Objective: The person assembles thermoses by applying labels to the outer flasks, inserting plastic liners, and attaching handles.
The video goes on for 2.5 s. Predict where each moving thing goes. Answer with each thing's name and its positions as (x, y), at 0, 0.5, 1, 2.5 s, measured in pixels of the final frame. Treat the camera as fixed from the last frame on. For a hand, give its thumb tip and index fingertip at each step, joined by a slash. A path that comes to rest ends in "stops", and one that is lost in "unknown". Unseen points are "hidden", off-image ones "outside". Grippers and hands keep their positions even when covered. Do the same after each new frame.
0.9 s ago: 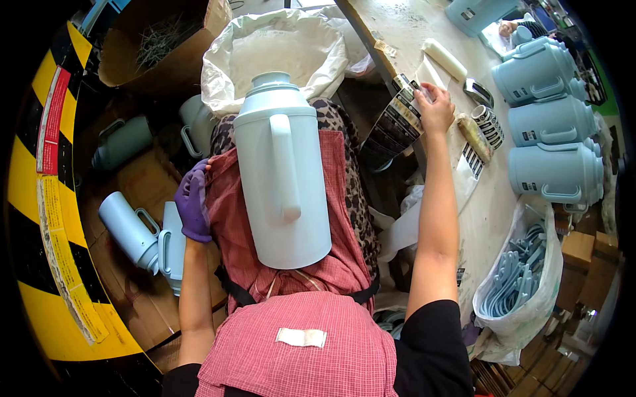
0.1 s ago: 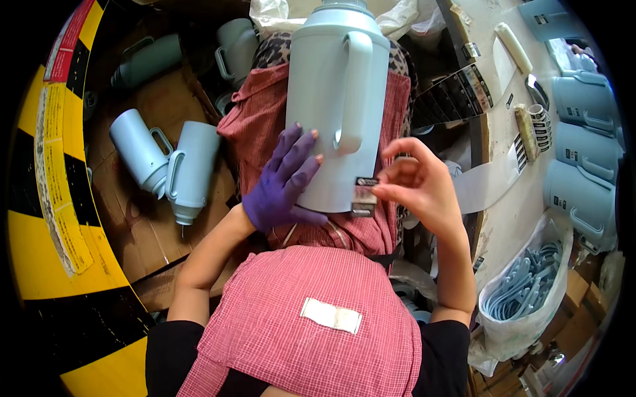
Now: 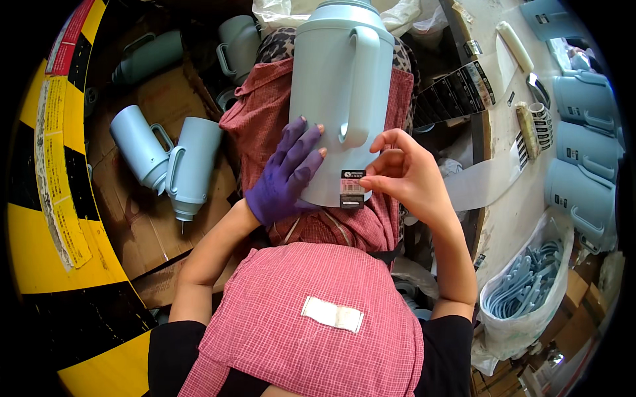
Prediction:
light blue thermos flask: (340, 104) (338, 108) (329, 103) (320, 109)
black and pink label sticker: (352, 189) (337, 173) (321, 172) (282, 183)
white backing strip with narrow black labels: (492, 179) (492, 179) (486, 174) (476, 183)
left hand: (331, 201)/(327, 151) (325, 189)/(338, 177) (261, 18)/outside (290, 8)/(305, 5)
right hand: (367, 179)/(375, 153) (359, 172)/(380, 149) (523, 158)/(526, 148) (499, 148)/(506, 137)

